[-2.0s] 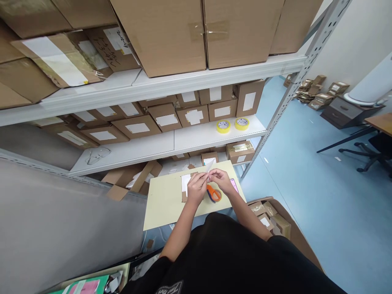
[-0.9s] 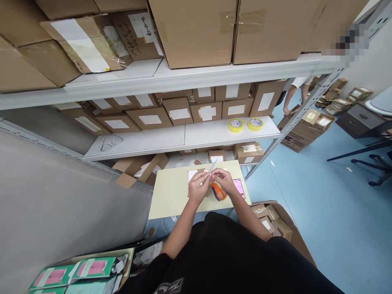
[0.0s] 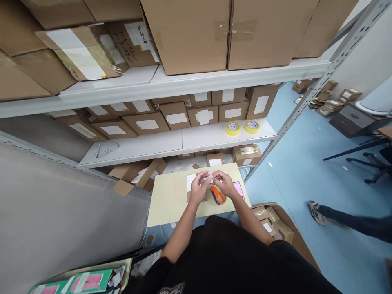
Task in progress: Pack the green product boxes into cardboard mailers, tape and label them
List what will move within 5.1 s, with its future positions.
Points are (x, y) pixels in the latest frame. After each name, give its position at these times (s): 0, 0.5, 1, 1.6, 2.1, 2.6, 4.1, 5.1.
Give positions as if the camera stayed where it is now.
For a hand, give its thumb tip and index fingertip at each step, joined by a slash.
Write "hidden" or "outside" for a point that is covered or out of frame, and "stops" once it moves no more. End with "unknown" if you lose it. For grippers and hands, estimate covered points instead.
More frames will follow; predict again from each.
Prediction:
white shipping label: (210, 175) (207, 178) (178, 168) (125, 184) (96, 208) (170, 183) (198, 189) hidden
label backing paper: hidden (212, 168) (211, 167) (155, 182) (118, 181) hidden hidden hidden
small cardboard mailer: (192, 186) (192, 186) (192, 186) (192, 186) (192, 186) (192, 186) (192, 186) (178, 184)
left hand: (209, 177)/(209, 173) (204, 176)/(205, 176) (171, 172)/(174, 174) (116, 190)/(122, 189) (95, 212)/(102, 211) (169, 198)/(168, 193) (196, 196)/(194, 194) (177, 190)/(175, 179)
right hand: (212, 179)/(213, 180) (210, 178)/(212, 178) (216, 170)/(220, 174) (156, 182)/(161, 180) (126, 186)/(130, 188) (169, 189)/(172, 189) (204, 194)/(208, 189) (181, 194)/(181, 191)

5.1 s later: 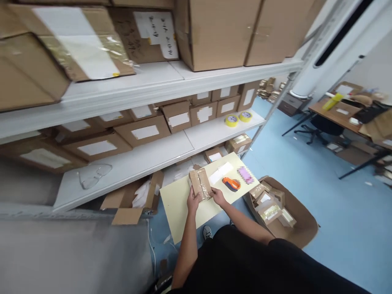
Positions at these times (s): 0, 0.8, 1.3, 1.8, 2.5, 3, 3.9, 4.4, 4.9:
small cardboard mailer: (201, 184) (290, 182) (305, 177) hidden hidden hidden hidden hidden hidden
orange tape dispenser: (232, 184) (232, 184) (232, 184) (232, 184) (232, 184) (232, 182) (229, 173) (219, 172) (224, 157)
left hand: (202, 190)/(193, 182) (288, 181)/(285, 176) (290, 160)/(285, 156) (258, 160)/(252, 155) (202, 182)/(199, 178) (223, 179)/(219, 177) (219, 179)/(216, 178) (212, 174)/(214, 173) (223, 165)/(225, 163)
right hand: (208, 192)/(206, 190) (297, 189)/(291, 188) (316, 177)/(314, 175) (282, 157)/(275, 154) (226, 172)/(223, 166) (236, 179)/(235, 175) (232, 179)/(231, 172) (220, 178)/(220, 175) (223, 162)/(223, 163)

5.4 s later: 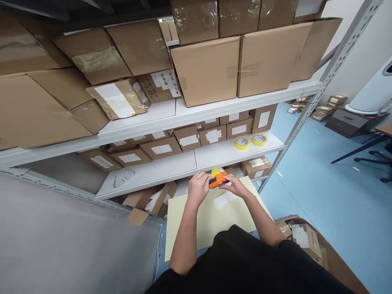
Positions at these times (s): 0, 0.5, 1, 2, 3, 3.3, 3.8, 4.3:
orange tape dispenser: (217, 179) (224, 169) (220, 155) (227, 152) stops
left hand: (209, 177)/(213, 179) (210, 170)/(198, 157) (205, 183)/(197, 172) (169, 252)/(162, 243) unknown
right hand: (219, 187)/(221, 184) (227, 176)/(227, 169) (226, 157)/(221, 151) (183, 227)/(177, 218) outside outside outside outside

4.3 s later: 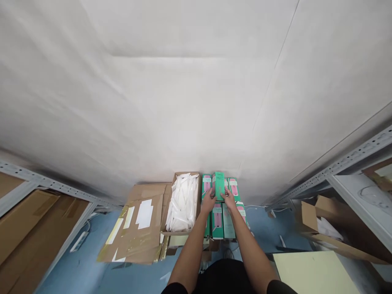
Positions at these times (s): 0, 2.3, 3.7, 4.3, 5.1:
green product box: (220, 185) outside outside outside outside
left hand: (217, 198)/(215, 187) outside outside outside outside
right hand: (220, 193)/(222, 187) outside outside outside outside

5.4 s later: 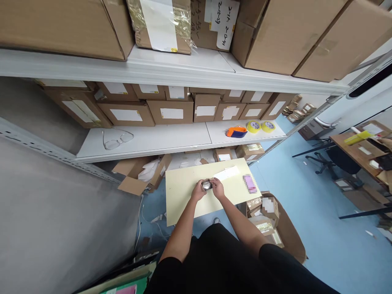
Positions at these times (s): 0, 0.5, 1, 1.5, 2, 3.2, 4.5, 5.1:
pale blue tumbler: (207, 185) (206, 185) (217, 173) (224, 173) (239, 168) (217, 175) (207, 184) hidden
left hand: (205, 193)/(204, 181) (207, 192)/(204, 181) (207, 195)/(204, 178) (228, 172)/(217, 160) (246, 163)/(223, 145) (219, 164)/(213, 159) (203, 183)/(199, 183) (205, 186)/(202, 179)
right hand: (212, 185)/(210, 182) (205, 189)/(206, 182) (218, 169)/(222, 163) (224, 164)/(226, 158) (242, 184)/(238, 156) (217, 190)/(218, 165) (211, 183)/(213, 186) (211, 191)/(208, 185)

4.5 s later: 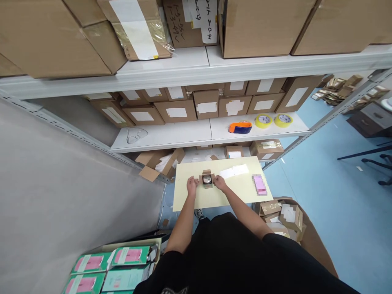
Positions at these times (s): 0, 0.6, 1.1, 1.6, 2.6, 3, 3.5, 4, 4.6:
orange tape dispenser: (240, 127) (240, 127) (240, 127) (240, 127) (240, 127) (240, 127) (240, 127) (237, 127) (225, 152)
green product box: (207, 180) (206, 180) (207, 181) (208, 181) (181, 167) stops
left hand: (200, 177)/(199, 177) (205, 180)/(204, 174) (204, 185)/(205, 180) (205, 182)/(204, 178) (179, 168)/(176, 163) (186, 162)/(184, 155) (221, 152)/(221, 143) (216, 162)/(214, 153) (202, 169)/(201, 161)
right hand: (211, 179)/(213, 182) (210, 186)/(208, 180) (213, 183)/(211, 179) (213, 182)/(212, 180) (182, 167)/(183, 164) (199, 161)/(200, 157) (237, 149)/(237, 143) (241, 132)/(237, 128) (229, 160)/(227, 158)

